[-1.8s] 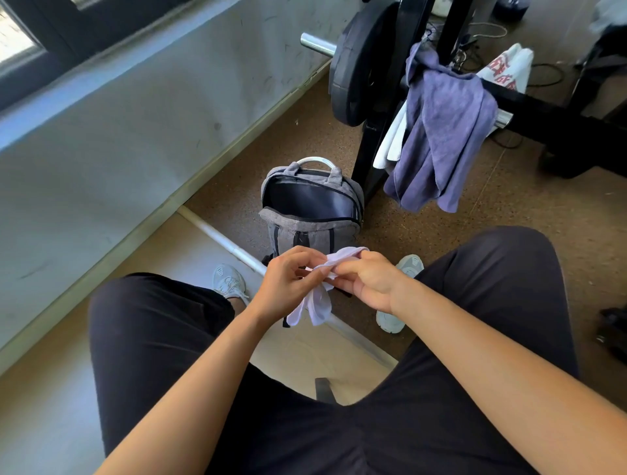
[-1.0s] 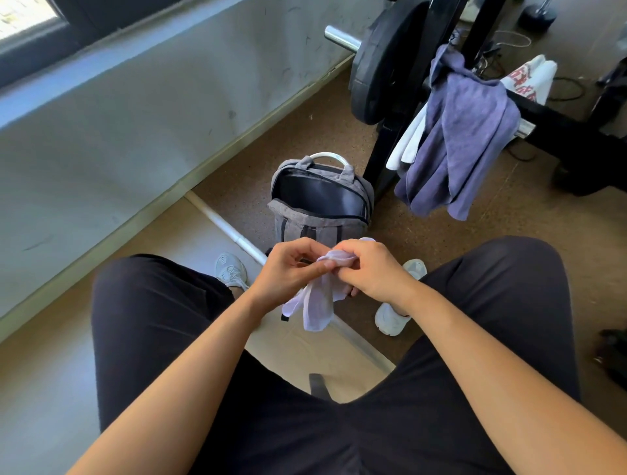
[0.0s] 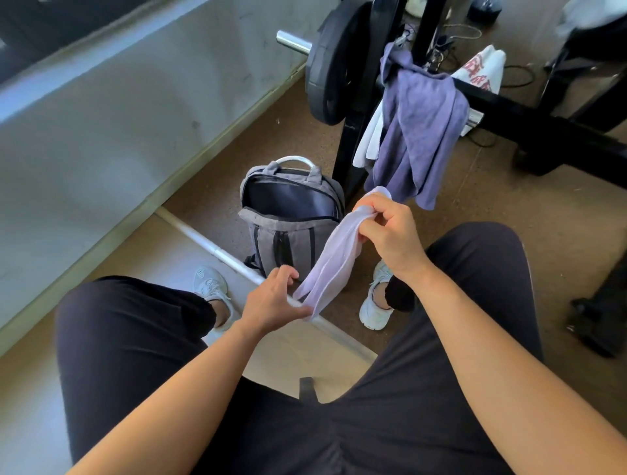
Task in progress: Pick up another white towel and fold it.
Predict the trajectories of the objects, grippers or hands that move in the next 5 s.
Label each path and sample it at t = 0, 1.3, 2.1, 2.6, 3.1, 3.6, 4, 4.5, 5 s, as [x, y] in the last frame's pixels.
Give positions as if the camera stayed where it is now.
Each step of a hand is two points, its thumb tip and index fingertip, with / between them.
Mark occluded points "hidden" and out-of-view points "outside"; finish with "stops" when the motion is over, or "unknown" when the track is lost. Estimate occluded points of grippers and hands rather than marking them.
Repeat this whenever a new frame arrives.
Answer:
white towel: [335, 260] [315, 266] [330, 288] [297, 279] [298, 266] [294, 254] [299, 259] [302, 253] [304, 242]
left hand: [313, 311]/[298, 282] [238, 290]/[250, 288] [317, 311]/[304, 304] [285, 244]/[292, 244] [277, 241]/[286, 234] [279, 235]/[268, 237] [277, 240]/[273, 231] [287, 257]/[273, 231] [279, 247]/[280, 221]
right hand: [360, 220]/[353, 216] [358, 209]/[362, 213] [330, 223]/[329, 228] [364, 211]/[357, 225] [313, 243]/[307, 247] [314, 242]/[320, 246] [321, 229]/[318, 228] [313, 248]/[317, 221] [328, 238]/[319, 207]

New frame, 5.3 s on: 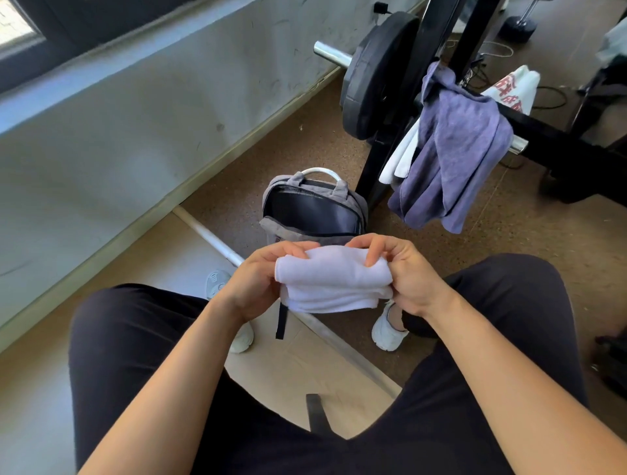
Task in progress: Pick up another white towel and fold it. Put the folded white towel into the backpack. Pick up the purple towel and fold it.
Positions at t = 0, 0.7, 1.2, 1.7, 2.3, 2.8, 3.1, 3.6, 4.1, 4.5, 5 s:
white towel: [333, 279] [324, 274] [313, 191] [302, 244] [310, 250] [333, 239] [333, 239] [333, 239] [333, 239] [333, 239] hidden
purple towel: [463, 149] [463, 149] [463, 149] [463, 149] [463, 149] [463, 149] [463, 149] [465, 136] [434, 124] [387, 172] [343, 275]
gray backpack: [313, 217] [313, 217] [313, 217] [313, 223] [316, 233] [309, 247] stops
left hand: [298, 272]/[308, 270] [314, 283]/[320, 262] [277, 206]/[288, 192] [285, 254]/[291, 190] [290, 238]/[296, 195] [337, 209]/[339, 210] [406, 172]/[411, 173] [470, 133]/[457, 141] [426, 84]/[441, 79] [409, 129]/[412, 138] [352, 217]/[359, 222]
right hand: [363, 267]/[367, 269] [328, 283]/[330, 258] [322, 204]/[328, 193] [319, 255]/[319, 241] [321, 258]/[325, 240] [364, 200]/[364, 201] [465, 160]/[479, 165] [491, 139]/[490, 149] [466, 132]/[471, 118] [450, 147]/[448, 144] [358, 228]/[350, 209]

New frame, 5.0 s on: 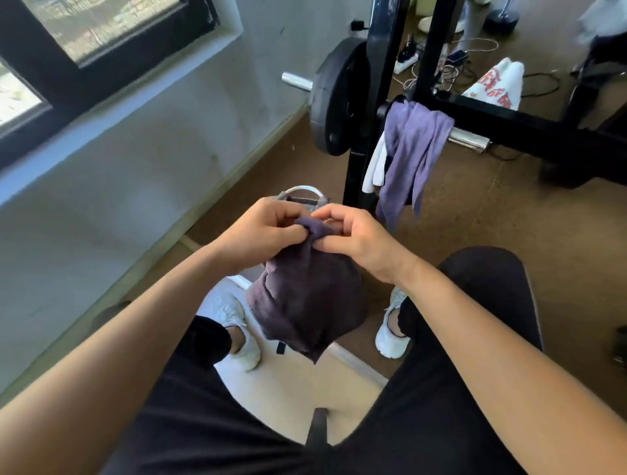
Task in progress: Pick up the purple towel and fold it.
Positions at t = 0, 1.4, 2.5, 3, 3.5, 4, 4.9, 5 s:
purple towel: [309, 289] [305, 293] [312, 321] [306, 324] [309, 341] [301, 310] [332, 301] [333, 301]
left hand: [303, 235]/[312, 239] [253, 310]/[237, 321] [290, 295]/[286, 301] [278, 286]/[280, 291] [281, 295]/[289, 295] [292, 308]/[295, 310] [291, 352]/[292, 351] [286, 349]/[291, 350]
right hand: [313, 244]/[306, 228] [395, 236]/[399, 256] [320, 294]/[316, 282] [307, 311]/[299, 292] [295, 321]/[284, 291] [305, 297]/[300, 292] [349, 258]/[340, 255] [355, 254]/[346, 251]

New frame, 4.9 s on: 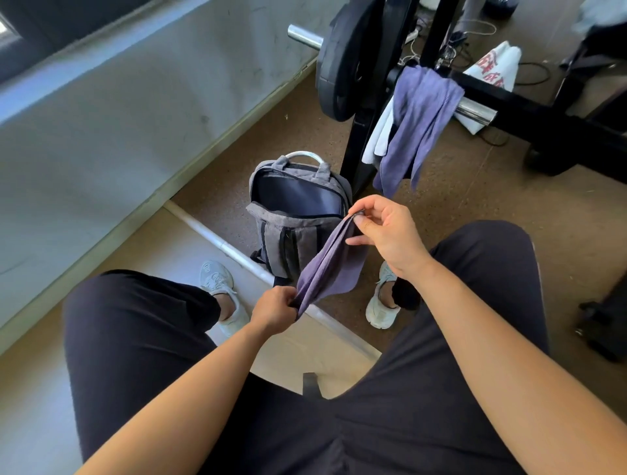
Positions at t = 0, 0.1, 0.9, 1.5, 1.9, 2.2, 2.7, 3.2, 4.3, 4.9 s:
purple towel: [331, 266] [332, 266] [339, 267] [335, 269] [332, 253] [328, 250] [306, 261] [290, 286] [322, 247] [324, 248]
left hand: [290, 314]/[291, 312] [285, 311]/[290, 312] [305, 261]/[299, 247] [302, 300]/[307, 305] [267, 263]/[262, 266] [252, 253]/[253, 252] [213, 241]/[221, 240] [206, 230]/[213, 226] [277, 280]/[274, 285] [255, 236]/[265, 245]
right hand: [358, 219]/[350, 215] [364, 215]/[356, 211] [360, 234]/[350, 234] [366, 215]/[357, 210] [380, 214]/[373, 205] [384, 207]/[380, 204] [361, 243]/[363, 241] [343, 285]/[317, 294] [366, 197]/[367, 195] [398, 197]/[398, 205]

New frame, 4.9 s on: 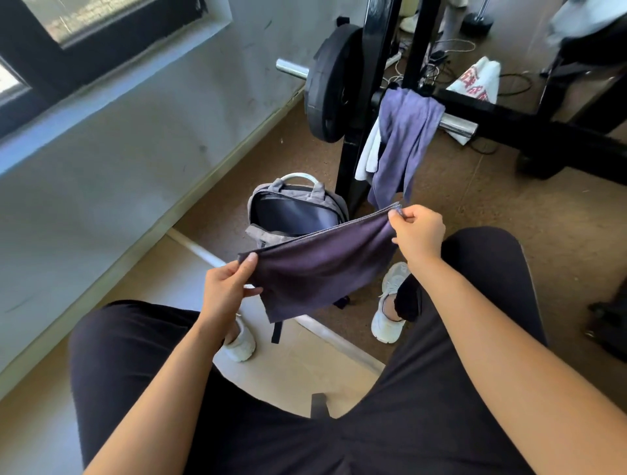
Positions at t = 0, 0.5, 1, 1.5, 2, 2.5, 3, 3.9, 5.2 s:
purple towel: [321, 264] [308, 271] [299, 299] [303, 289] [313, 292] [302, 287] [315, 276] [302, 277] [303, 269]
left hand: [254, 257]/[264, 266] [256, 262]/[252, 277] [297, 275]/[300, 278] [257, 272]/[263, 277] [268, 287]/[285, 278] [254, 270]/[256, 285] [307, 286]/[313, 296] [281, 267]/[284, 268] [287, 274]/[259, 247]
right hand: [390, 211]/[390, 218] [352, 234]/[357, 236] [302, 283]/[302, 277] [320, 278]/[318, 274] [336, 271]/[335, 266] [326, 255]/[316, 256] [344, 214]/[331, 206] [327, 248]/[322, 248] [323, 261]/[330, 228]

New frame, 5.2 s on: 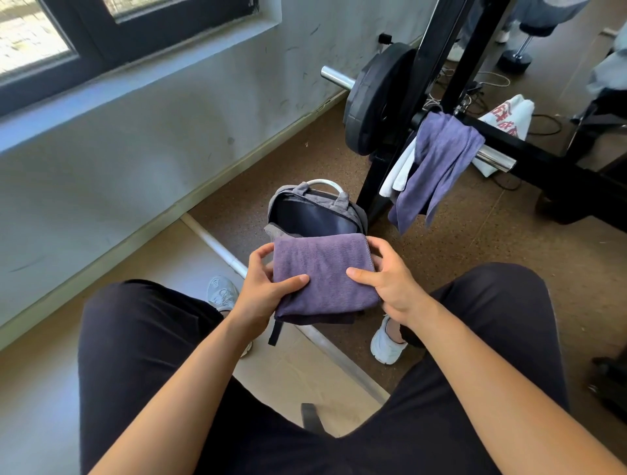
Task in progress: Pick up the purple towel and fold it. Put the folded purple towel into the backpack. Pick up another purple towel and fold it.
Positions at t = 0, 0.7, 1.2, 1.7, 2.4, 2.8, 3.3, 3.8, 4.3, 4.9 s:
purple towel: [323, 277] [320, 268] [320, 288] [323, 238] [311, 199] [299, 236] [302, 263] [306, 255] [323, 244] [350, 226]
gray backpack: [316, 217] [316, 217] [316, 217] [316, 217] [297, 200] [304, 211] [310, 228] [320, 239] [311, 258] [311, 258]
left hand: [307, 281]/[282, 248] [288, 276]/[294, 246] [313, 292]/[298, 276] [329, 262]/[327, 239] [290, 251]/[295, 196] [291, 257]/[296, 198] [291, 261]/[301, 201] [296, 254]/[303, 207] [354, 219]/[359, 215] [433, 152]/[437, 122]
right hand: [345, 273]/[356, 241] [355, 271]/[342, 249] [345, 285]/[348, 267] [329, 252]/[327, 243] [322, 209]/[321, 200] [311, 240]/[309, 236] [308, 273]/[308, 265] [318, 267]/[318, 250] [411, 184]/[414, 183] [470, 152]/[464, 160]

